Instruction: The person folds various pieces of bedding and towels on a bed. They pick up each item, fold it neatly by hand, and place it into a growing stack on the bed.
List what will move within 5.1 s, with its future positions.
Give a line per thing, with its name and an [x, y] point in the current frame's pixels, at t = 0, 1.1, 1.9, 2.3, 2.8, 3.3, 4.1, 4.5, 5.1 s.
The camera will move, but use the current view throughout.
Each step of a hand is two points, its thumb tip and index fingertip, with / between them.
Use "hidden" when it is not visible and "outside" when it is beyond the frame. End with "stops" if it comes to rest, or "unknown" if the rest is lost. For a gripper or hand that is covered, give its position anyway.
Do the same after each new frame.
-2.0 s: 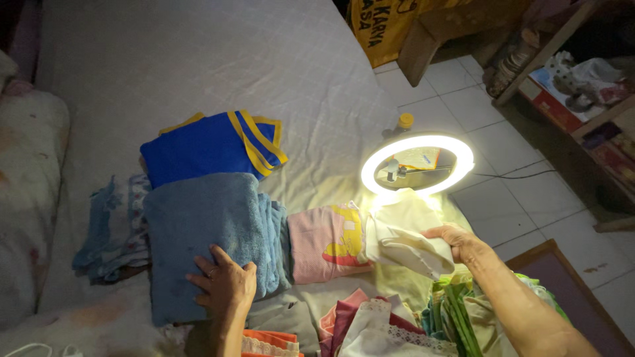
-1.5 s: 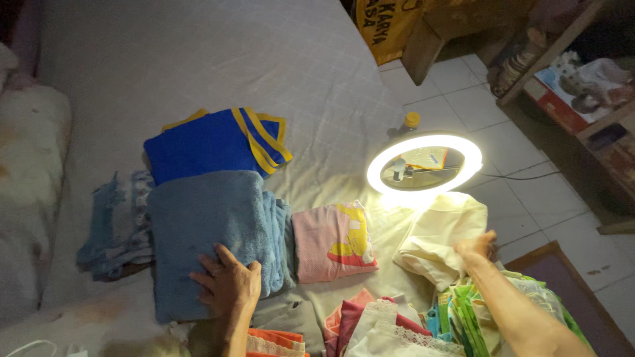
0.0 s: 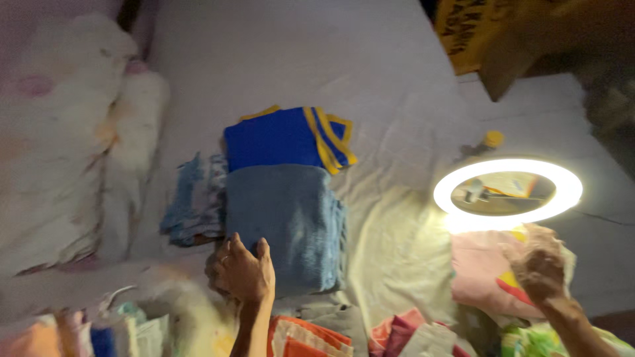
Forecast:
folded blue towel stack: [283, 230] [297, 227] [373, 230] [371, 235] stops
stack of white and orange cloths: [109, 332] [109, 332] [109, 332] [109, 332] [109, 332] [121, 350] [183, 270] [259, 190] [264, 230]
left hand: [265, 241]/[235, 235] [278, 236]/[260, 233] [342, 230]/[313, 230] [320, 208]/[293, 204] outside outside outside/[81, 352] [182, 232]/[205, 220] [235, 243]/[230, 242]
right hand: [480, 243]/[492, 241] [350, 224]/[346, 217] [414, 237]/[404, 239] [439, 212]/[444, 210] [151, 336]/[196, 286] outside/[145, 356] [193, 258]/[205, 259] [275, 171]/[284, 175] [291, 222]/[299, 225]

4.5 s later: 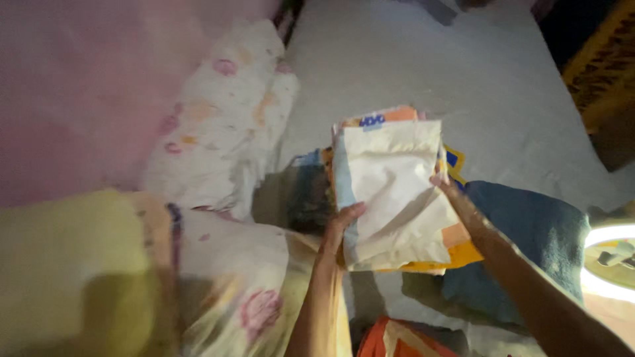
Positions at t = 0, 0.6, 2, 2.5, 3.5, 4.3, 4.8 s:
stack of white and orange cloths: [394, 193] [369, 227] [384, 281] stops
left hand: [359, 206]/[364, 203] [355, 233]/[344, 232] [553, 346]/[522, 274] outside outside outside unknown
right hand: [433, 179]/[425, 186] [406, 230]/[404, 236] [553, 329]/[548, 311] outside outside unknown

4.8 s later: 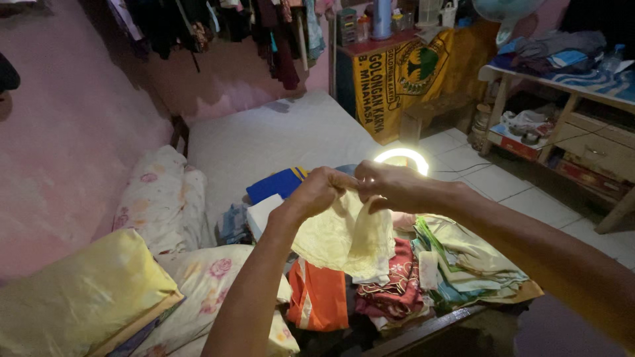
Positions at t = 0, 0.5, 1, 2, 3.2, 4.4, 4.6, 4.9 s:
white lace-edged cloth: [342, 233] [339, 238] [324, 247] [276, 250] [205, 260] [221, 282] stops
small white cloth: [375, 273] [375, 273] [375, 273] [375, 273] [375, 273] [336, 205] [319, 194] [299, 198]
left hand: [338, 194]/[361, 187] [314, 220]/[319, 214] [302, 189]/[313, 199] [258, 232]/[266, 224] [249, 255]/[246, 257] [339, 233]/[322, 197] [315, 215]/[311, 195] [289, 206]/[295, 201]
right hand: [367, 214]/[356, 202] [354, 189]/[348, 177] [301, 239]/[298, 223] [284, 260]/[281, 246] [325, 249]/[324, 251] [341, 205]/[340, 206] [323, 188]/[320, 194] [311, 170]/[312, 179]

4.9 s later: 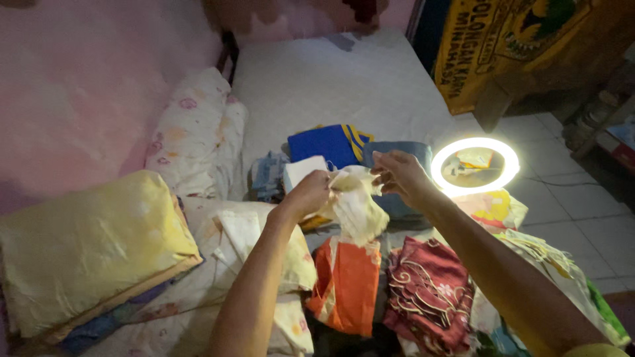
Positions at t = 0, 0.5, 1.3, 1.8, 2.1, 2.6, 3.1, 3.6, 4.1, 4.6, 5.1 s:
small white cloth: [355, 205] [306, 220] [264, 221] [263, 236] [269, 244] [265, 242] [264, 227] [249, 210] [241, 224] [238, 232] [224, 230]
left hand: [335, 193]/[344, 187] [286, 200]/[288, 198] [264, 204]/[257, 211] [260, 221]/[251, 225] [256, 230]/[250, 228] [242, 224]/[235, 225] [231, 204]/[222, 208] [235, 211]/[241, 204] [215, 214]/[222, 205] [220, 220]/[223, 215] [204, 187]/[208, 191]
right hand: [376, 157]/[372, 166] [320, 208]/[322, 211] [268, 212]/[258, 192] [297, 190]/[291, 177] [272, 221]/[260, 203] [263, 219]/[254, 202] [263, 194]/[259, 197] [256, 188]/[256, 188] [285, 205]/[284, 183] [240, 198]/[233, 191] [213, 237]/[205, 204]

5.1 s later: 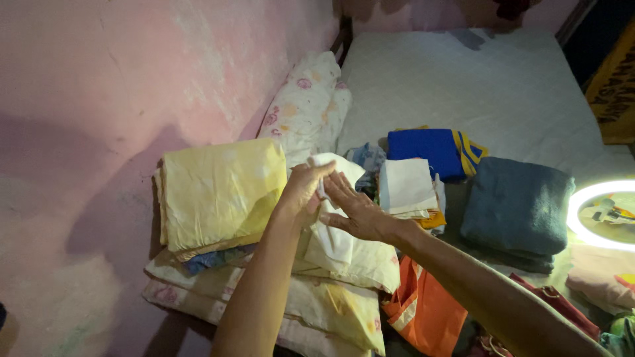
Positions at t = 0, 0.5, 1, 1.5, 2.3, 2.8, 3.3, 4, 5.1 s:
small white cloth: [335, 208] [306, 175] [305, 180] [331, 221] [339, 235] stops
white cloth with faint floral print: hidden hidden hidden hidden outside outside [604, 317] [480, 258] [442, 229]
left hand: [325, 163]/[327, 167] [292, 172]/[294, 171] [294, 178]/[298, 173] [336, 252]/[334, 233] [389, 208]/[382, 204] [572, 292]/[559, 274] [567, 295]/[544, 289] [463, 231]/[461, 221] [427, 224]/[408, 201]
right hand: [325, 212]/[325, 179] [320, 246]/[322, 231] [320, 281]/[317, 262] [351, 232]/[350, 232] [446, 258]/[446, 253] outside [589, 333]/[577, 323] [469, 268]/[453, 245] [457, 210]/[451, 199]

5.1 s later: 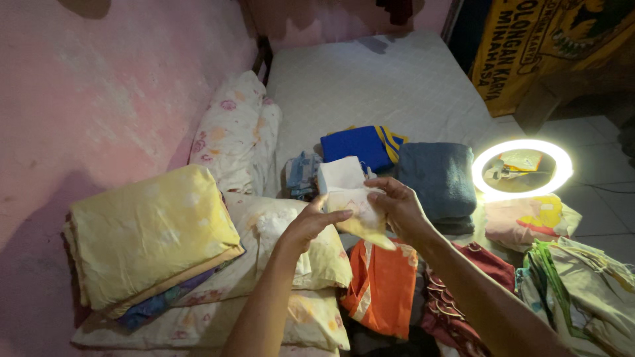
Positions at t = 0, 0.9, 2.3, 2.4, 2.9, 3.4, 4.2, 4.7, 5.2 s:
white cloth with faint floral print: [359, 214] [318, 224] [284, 244] [283, 252] [283, 252] [283, 252] hidden hidden hidden
maroon embroidered cloth: [466, 293] [466, 293] [466, 293] [466, 293] [474, 298] [492, 294] outside outside outside
left hand: [350, 213]/[333, 197] [306, 217]/[305, 208] [308, 243]/[298, 230] [325, 233]/[315, 220] [422, 246]/[409, 233] [444, 275]/[430, 256] outside outside outside
right hand: [371, 194]/[366, 186] [333, 215]/[329, 206] [379, 270]/[378, 263] [422, 272]/[422, 265] [494, 307]/[513, 310] [500, 303]/[501, 298] outside outside outside

